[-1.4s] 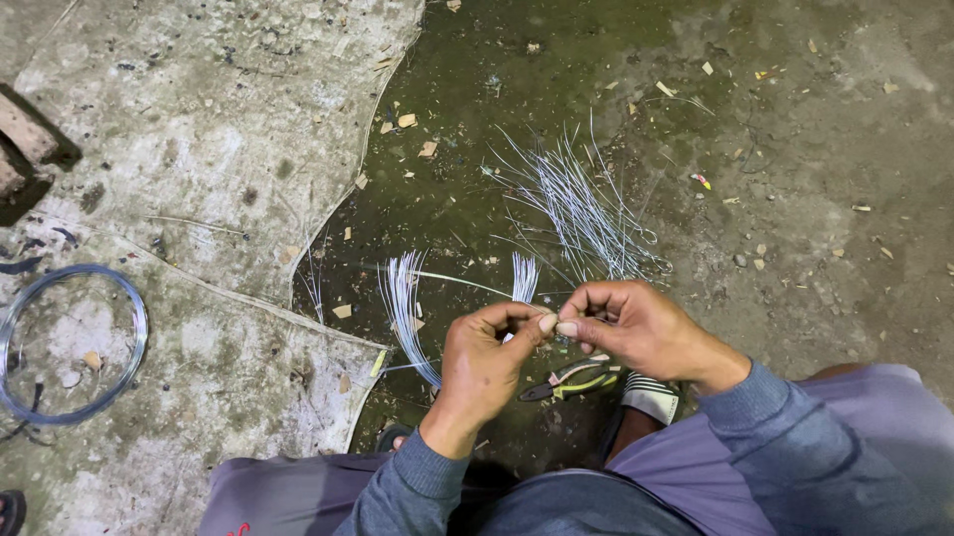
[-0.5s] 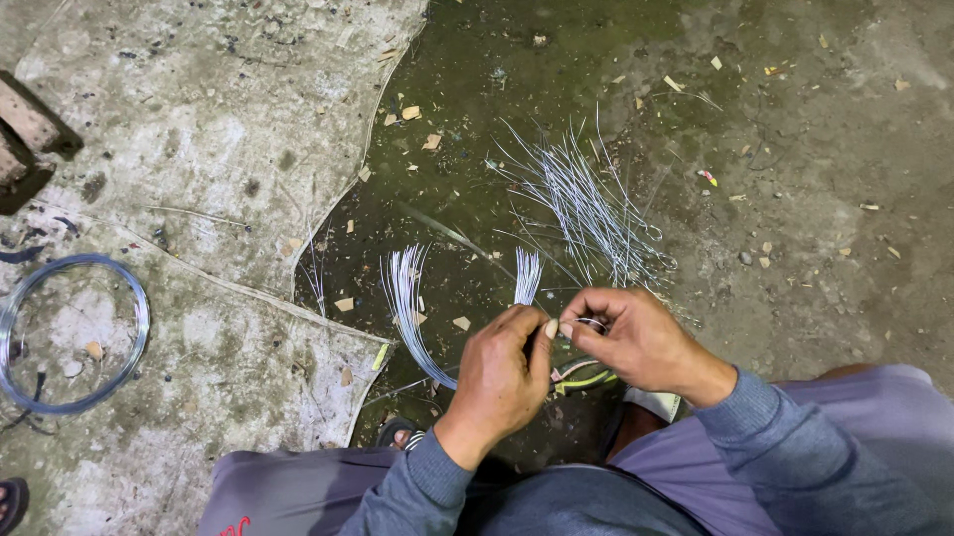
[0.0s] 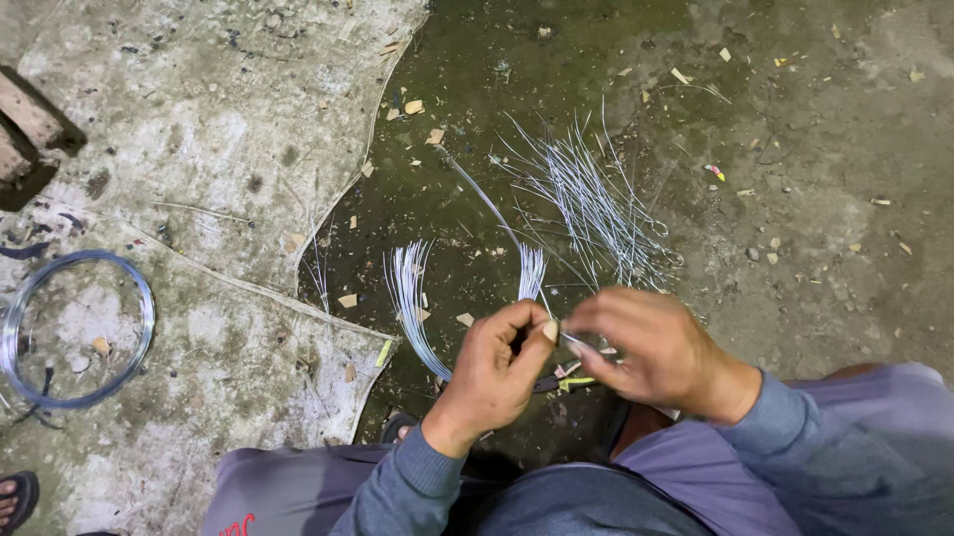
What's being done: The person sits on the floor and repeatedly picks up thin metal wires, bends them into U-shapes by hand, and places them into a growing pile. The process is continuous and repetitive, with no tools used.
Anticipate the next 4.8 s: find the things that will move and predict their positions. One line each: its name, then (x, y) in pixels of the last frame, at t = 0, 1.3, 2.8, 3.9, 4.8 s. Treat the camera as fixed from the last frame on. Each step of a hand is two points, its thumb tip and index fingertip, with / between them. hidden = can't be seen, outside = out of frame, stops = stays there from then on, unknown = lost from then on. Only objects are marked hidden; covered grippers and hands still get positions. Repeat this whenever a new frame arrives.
thin silver wire: (546, 305) (544, 313) (565, 321) (727, 281) hidden
left hand: (550, 333)/(547, 347) (561, 355)/(556, 345) (550, 340)/(554, 310) (558, 342)/(546, 344) (461, 388)/(461, 370)
right hand: (581, 358)/(573, 324) (581, 339)/(575, 344) (577, 329)/(582, 323) (854, 224)/(876, 258) (709, 232)/(744, 202)

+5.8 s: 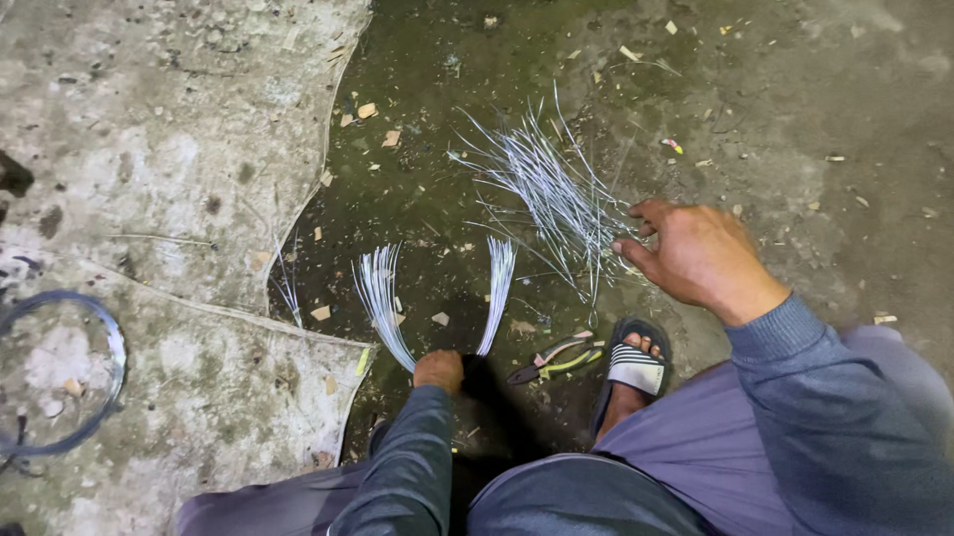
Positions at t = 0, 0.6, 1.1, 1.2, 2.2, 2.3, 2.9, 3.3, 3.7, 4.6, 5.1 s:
thin silver wire: hidden hidden hidden hidden (527, 297) (536, 308) (534, 367) (524, 401) (533, 416) (507, 388) (506, 358)
left hand: (453, 365)/(452, 368) (462, 363)/(465, 354) (462, 385)/(458, 368) (460, 389)/(456, 367) (498, 316)/(504, 291) (519, 346)/(526, 317) (351, 310)/(331, 285) (349, 304)/(345, 272) (370, 299)/(384, 273) (456, 314)/(461, 298) (489, 329)/(488, 307)
right hand: (621, 247)/(637, 212) (605, 258)/(613, 221) (600, 280)/(603, 240) (601, 288)/(604, 248) (543, 273)/(523, 272) (542, 266)/(527, 257) (576, 255)/(556, 230) (575, 283)/(556, 245) (521, 331)/(487, 301) (506, 307)/(496, 275) (501, 310)/(496, 292)

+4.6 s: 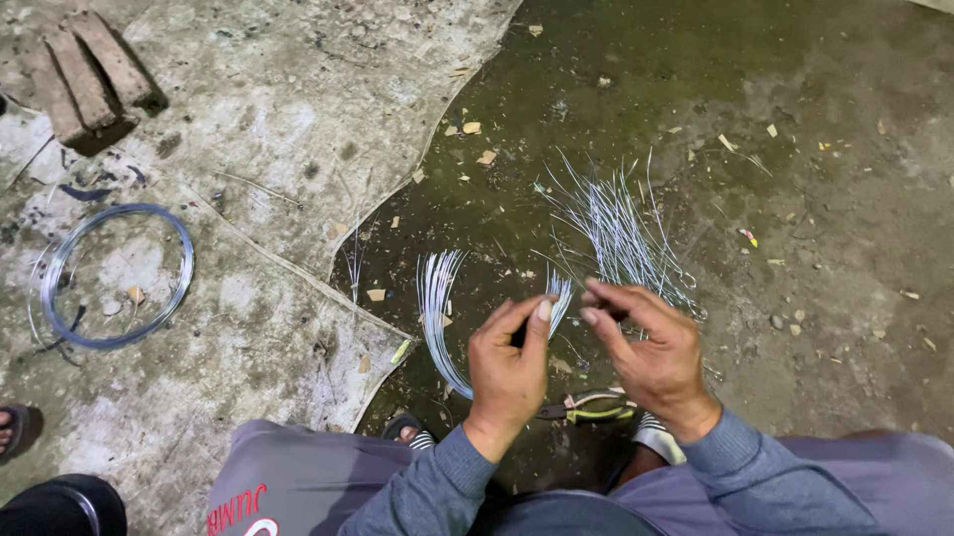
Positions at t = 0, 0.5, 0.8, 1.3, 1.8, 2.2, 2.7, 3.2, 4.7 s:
thin silver wire: (572, 390) (579, 362) (550, 337) (524, 345) (498, 322) (517, 326) (525, 304) (584, 306) (582, 330)
left hand: (545, 309)/(550, 297) (570, 331)/(573, 312) (529, 296)/(538, 284) (490, 277)/(510, 268) (377, 263)/(397, 257) (349, 265)/(374, 266) (379, 255)/(398, 241) (594, 337)/(587, 307) (583, 346)/(578, 349)
right hand: (588, 317)/(588, 285) (586, 318)/(588, 299) (563, 341)/(559, 309) (538, 358)/(533, 354) (606, 357)/(608, 342) (625, 357)/(635, 346) (631, 339)/(634, 335) (615, 328)/(617, 326) (601, 356)/(604, 348)

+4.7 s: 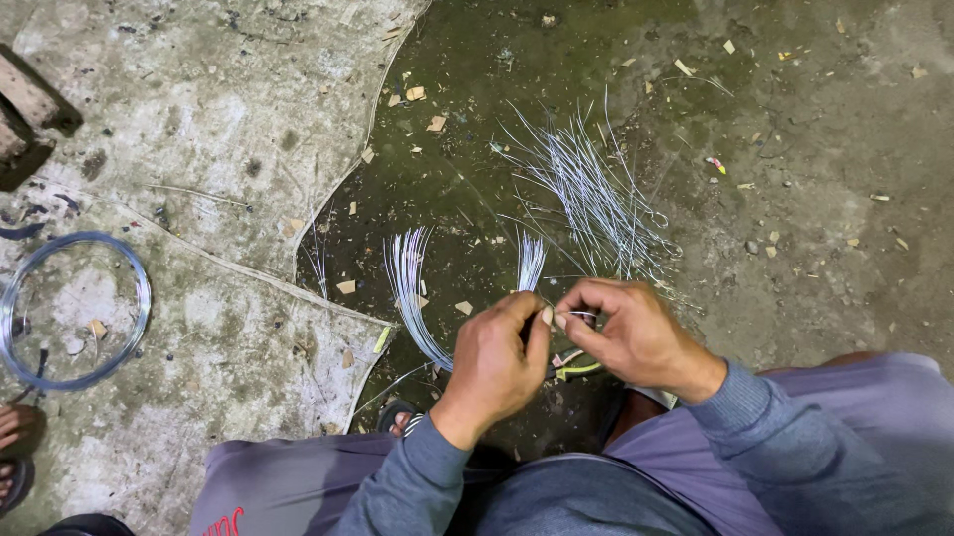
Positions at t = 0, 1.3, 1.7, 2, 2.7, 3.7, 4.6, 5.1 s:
thin silver wire: (540, 301) (550, 325) (534, 309) (541, 309) (556, 323) (635, 307) (588, 316) (570, 314)
left hand: (541, 319)/(537, 322) (553, 338)/(551, 356) (558, 343)/(552, 340) (555, 336)/(548, 338) (544, 337)/(542, 315) (549, 340)/(544, 339) (582, 328)/(586, 300) (553, 330)/(559, 307)
right hand: (564, 324)/(566, 315) (576, 362)/(572, 345) (580, 333)/(576, 341) (572, 335)/(566, 338) (569, 341)/(574, 329) (738, 288)/(755, 293) (607, 316)/(600, 318) (586, 321)/(583, 329)

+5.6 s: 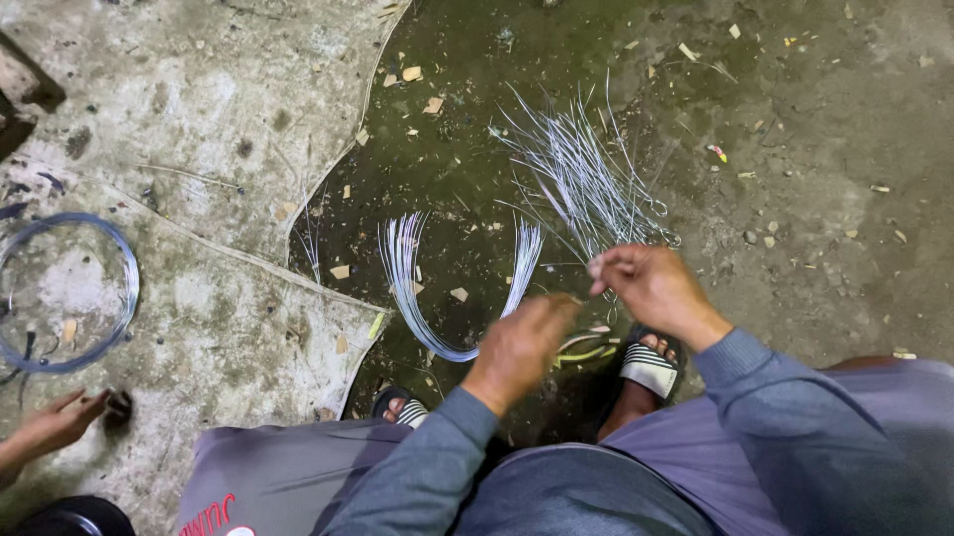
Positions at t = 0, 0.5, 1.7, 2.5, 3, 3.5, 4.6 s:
thin silver wire: hidden hidden hidden hidden (553, 283) (556, 330) (557, 434)
left hand: (556, 330)/(571, 308) (467, 377)/(465, 363) (473, 345)/(472, 342) (483, 334)/(486, 320) (532, 298)/(541, 283) (405, 255)/(311, 216) (395, 246)/(409, 218)
right hand: (599, 272)/(591, 273) (657, 237)/(682, 207) (611, 264)/(619, 237) (612, 262)/(618, 237) (568, 251)/(556, 253) (620, 228)/(608, 194) (526, 353)/(500, 337)

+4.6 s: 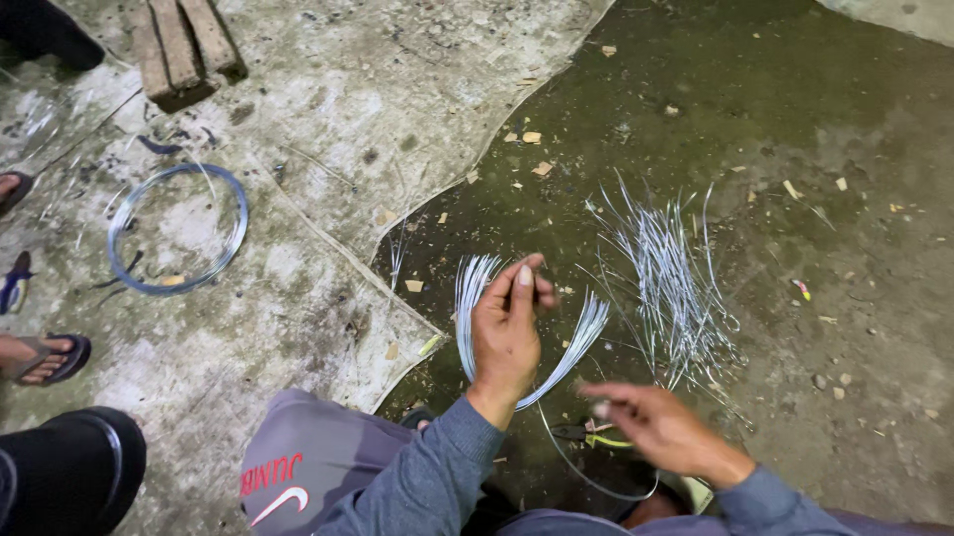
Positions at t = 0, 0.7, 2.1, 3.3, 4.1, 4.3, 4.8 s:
thin silver wire: (614, 494) (624, 385) (558, 331) (626, 328) (609, 331) stops
left hand: (527, 273)/(542, 255) (616, 334)/(619, 317) (434, 236)/(454, 234) (645, 364)/(644, 339) (633, 360)/(633, 357) stops
right hand: (595, 411)/(573, 388) (639, 347)/(647, 314) (651, 383)/(663, 372) (658, 369)/(661, 366) (652, 375)/(646, 384) stops

